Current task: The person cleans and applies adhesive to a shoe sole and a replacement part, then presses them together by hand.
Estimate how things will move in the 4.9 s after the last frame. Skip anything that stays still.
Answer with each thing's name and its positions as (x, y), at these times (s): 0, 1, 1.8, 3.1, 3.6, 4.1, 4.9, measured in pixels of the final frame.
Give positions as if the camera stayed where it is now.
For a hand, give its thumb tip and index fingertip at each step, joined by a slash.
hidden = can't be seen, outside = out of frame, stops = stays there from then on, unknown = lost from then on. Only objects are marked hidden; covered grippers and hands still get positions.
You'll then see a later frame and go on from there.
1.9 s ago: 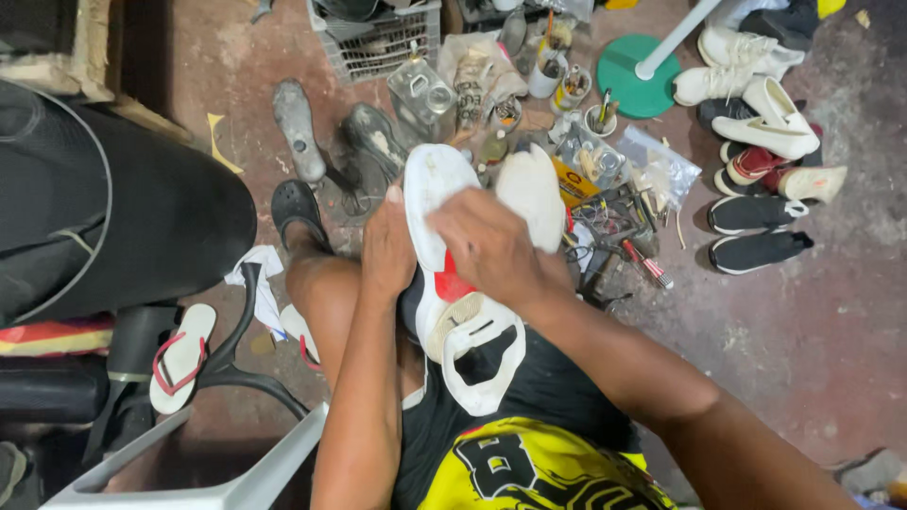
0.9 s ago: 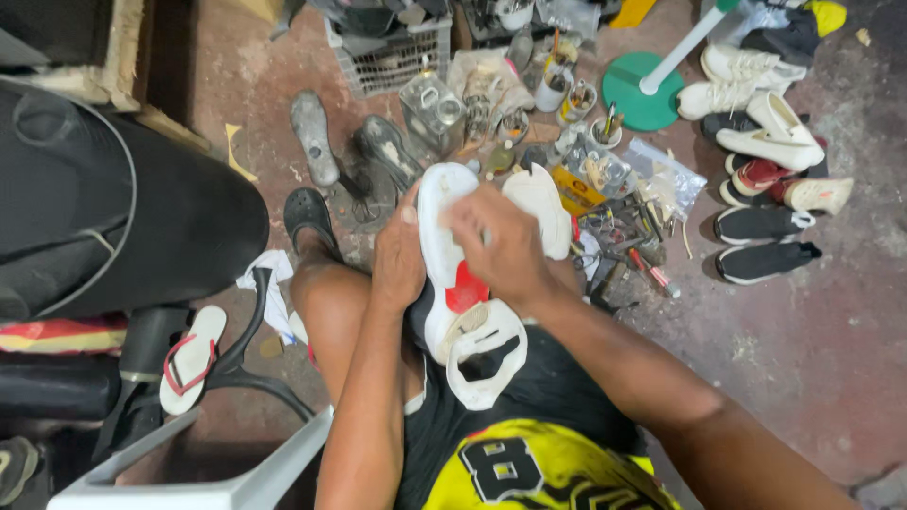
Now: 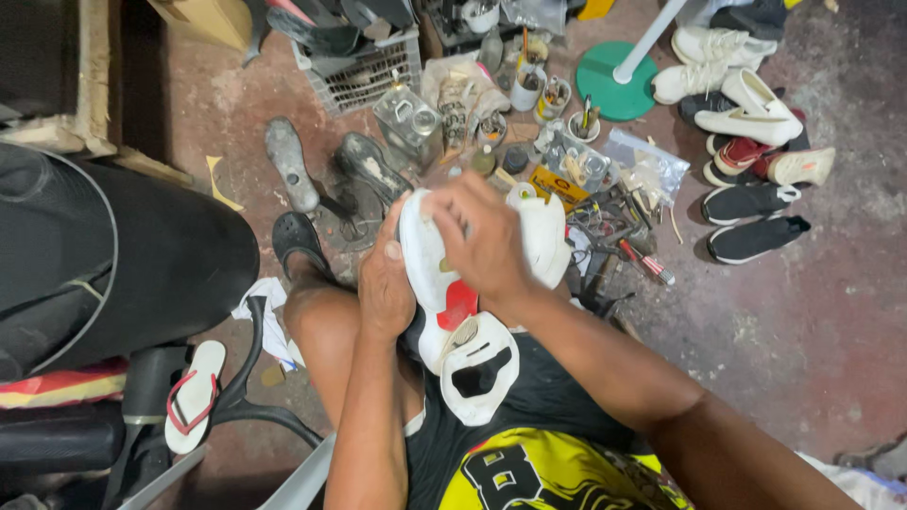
white sneaker with red patch and peeling sole: (445, 288) (433, 292) (416, 299) (420, 311) (418, 315) (423, 308) (416, 308)
left hand: (393, 242)/(404, 199) (378, 230)/(394, 198) (348, 246)/(363, 216) (353, 259)/(371, 230) (352, 264)/(368, 231) (350, 258)/(372, 231) (331, 254)/(351, 228)
right hand: (435, 210)/(433, 205) (423, 252)/(421, 249) (412, 258)/(409, 255) (409, 243)/(407, 242) (392, 240)/(391, 238) (408, 258)/(406, 253) (446, 294)/(430, 288)

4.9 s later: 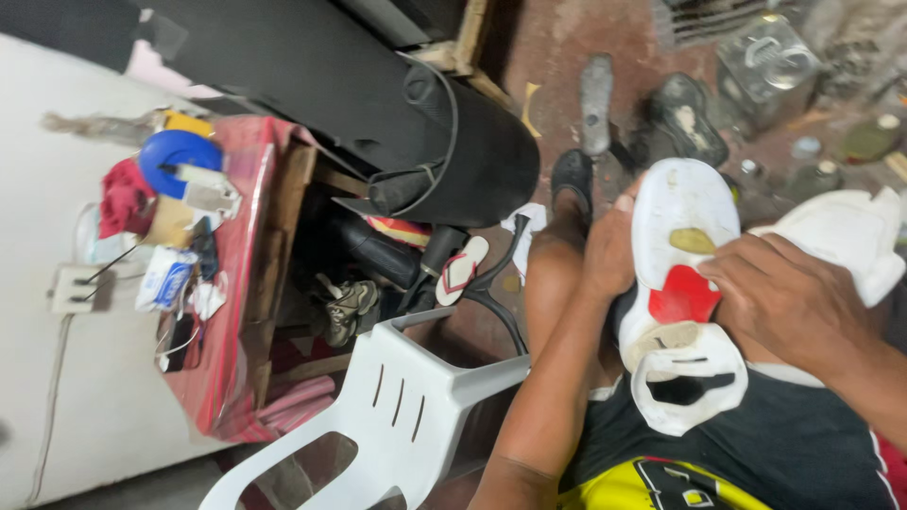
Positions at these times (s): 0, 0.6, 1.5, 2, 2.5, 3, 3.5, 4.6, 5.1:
small folded piece of sandpaper: hidden (709, 277) hidden hidden (662, 273) (662, 278) hidden hidden hidden
left hand: (617, 193)/(649, 171) (630, 196)/(655, 175) (632, 200)/(661, 176) (629, 203)/(660, 179) (632, 204)/(664, 180) (629, 206)/(664, 184) (625, 207)/(658, 183) (624, 206)/(651, 177) (628, 212)/(656, 179)
right hand: (728, 284)/(711, 269) (713, 276)/(716, 267) (692, 275)/(679, 262) (693, 276)/(683, 265) (684, 267)/(674, 259) (687, 276)/(675, 267) (671, 292)/(660, 284) (684, 250)/(673, 245) (684, 230)/(679, 227)

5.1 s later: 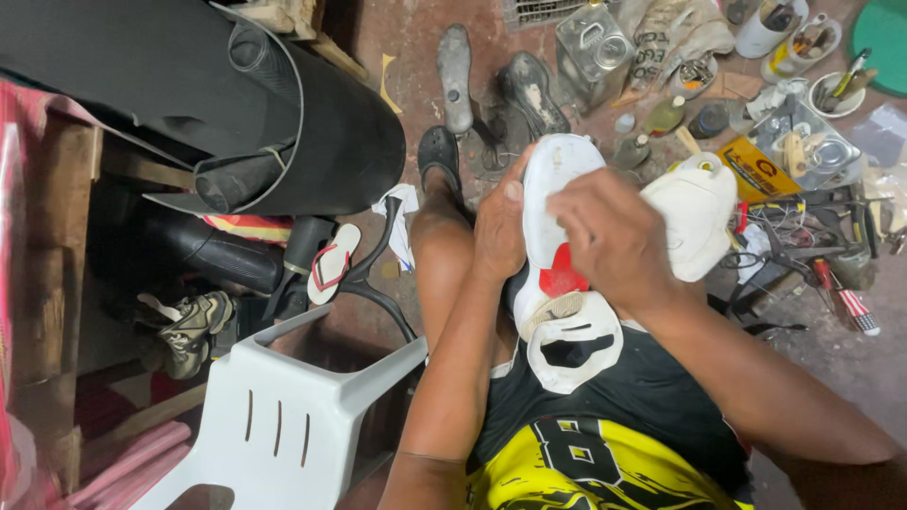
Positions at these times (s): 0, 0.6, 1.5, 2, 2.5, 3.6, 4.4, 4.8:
small folded piece of sandpaper: hidden hidden hidden (594, 210) (599, 248) (613, 230) (622, 256) (622, 213)
left hand: (512, 183)/(533, 145) (513, 186)/(534, 148) (516, 180)/(536, 149) (516, 185)/(540, 151) (515, 176)/(542, 152) (508, 167)/(549, 157) (507, 168)/(550, 168) (504, 173)/(543, 165)
right hand: (567, 197)/(562, 195) (577, 198)/(578, 200) (562, 186)/(562, 180) (607, 211)/(603, 208) (613, 252)/(598, 240) (605, 235)/(605, 230) (616, 267)/(611, 256) (630, 221)/(630, 206)

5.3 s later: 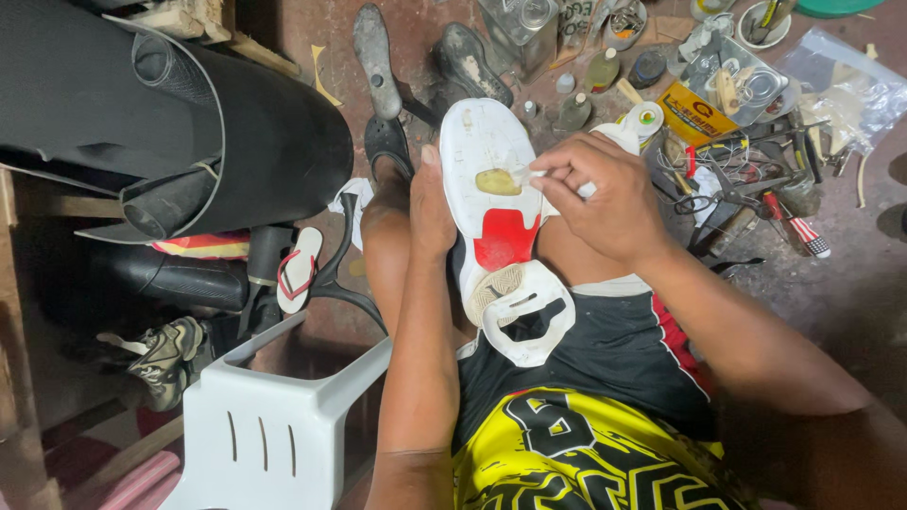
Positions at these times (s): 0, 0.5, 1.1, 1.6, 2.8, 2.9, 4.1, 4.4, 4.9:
white sneaker with red patch and peeling sole: (497, 222) (499, 219) (497, 220) (497, 217) (501, 218) (506, 221) (502, 226) (509, 235) (533, 248)
small folded piece of sandpaper: (541, 176) (526, 179) (527, 183) (525, 214) (523, 228) (523, 228) (529, 229) (536, 236) (567, 165)
left hand: (423, 150)/(466, 133) (423, 151)/(466, 138) (421, 150)/(462, 133) (418, 149)/(462, 133) (432, 151)/(475, 138) (433, 151)/(471, 136) (445, 169)/(458, 124) (473, 181)/(477, 127) (543, 250)/(519, 150)
right hand: (538, 182)/(539, 170) (532, 190)/(541, 185) (537, 187)/(524, 171) (538, 212)/(532, 209) (539, 244)/(530, 242) (540, 253)/(532, 249) (543, 238)/(538, 232) (549, 216)/(552, 217) (568, 182)/(571, 169)

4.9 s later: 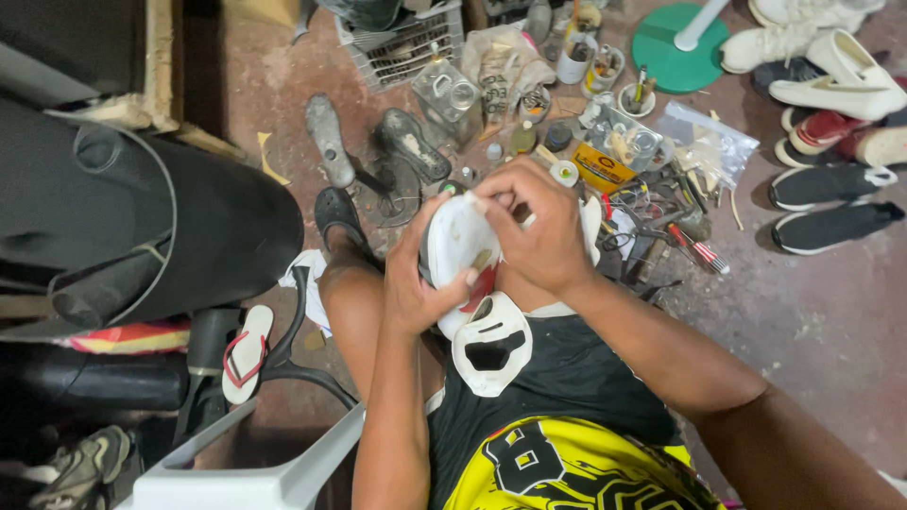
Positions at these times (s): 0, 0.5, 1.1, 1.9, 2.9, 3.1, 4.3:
white sneaker with red patch and peeling sole: (465, 276) (473, 291) (468, 303) (460, 299) (452, 276) (437, 301) (456, 288)
small folded piece of sandpaper: (478, 201) hidden hidden (485, 274) (485, 275) hidden hidden
left hand: (473, 277)/(442, 199) (495, 297)/(458, 234) (492, 307)/(461, 245) (482, 301)/(448, 249) (479, 290)/(436, 236) (463, 296)/(420, 245) (482, 300)/(443, 236)
right hand: (481, 214)/(481, 204) (483, 282)/(472, 274) (490, 298)/(469, 288) (475, 275)/(459, 261) (471, 264)/(462, 254) (447, 279)/(434, 268) (477, 316)/(454, 301)

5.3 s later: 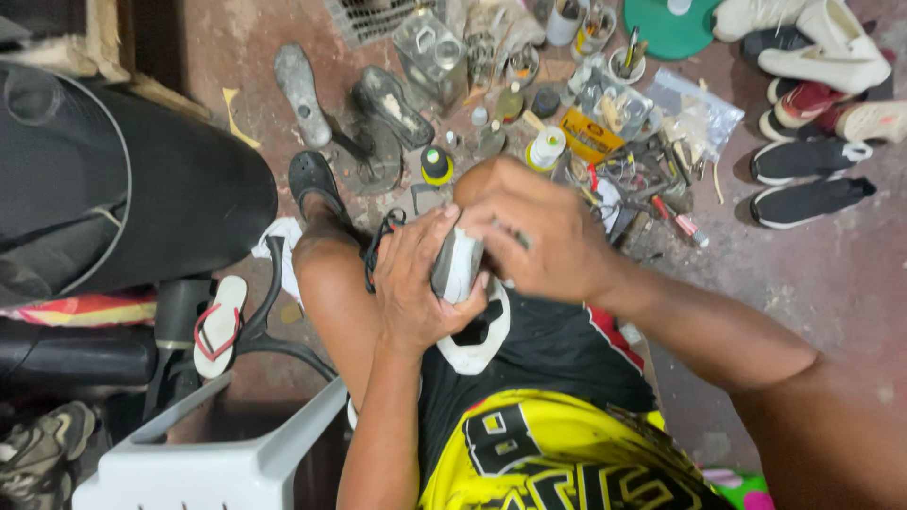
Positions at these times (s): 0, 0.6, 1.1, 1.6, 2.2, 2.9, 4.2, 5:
white sneaker with red patch and peeling sole: (459, 272) (443, 273) (466, 269) (469, 276) (468, 268) (448, 251) (421, 212) (427, 214)
small folded piece of sandpaper: (489, 232) (499, 215) hidden hidden (514, 206) (501, 263) (465, 217) (478, 217)
left hand: (480, 275)/(449, 209) (424, 263)/(414, 180) (455, 222)/(465, 175) (429, 196)/(453, 177) (467, 273)/(440, 248) (453, 233)/(384, 169) (419, 174)/(369, 116) (425, 178)/(370, 115)
right hand: (474, 237)/(469, 230) (504, 215)/(506, 206) (501, 219)/(495, 209) (469, 200)/(467, 190) (521, 202)/(520, 195) (507, 255)/(502, 248) (474, 201)/(474, 198) (481, 207)/(483, 203)

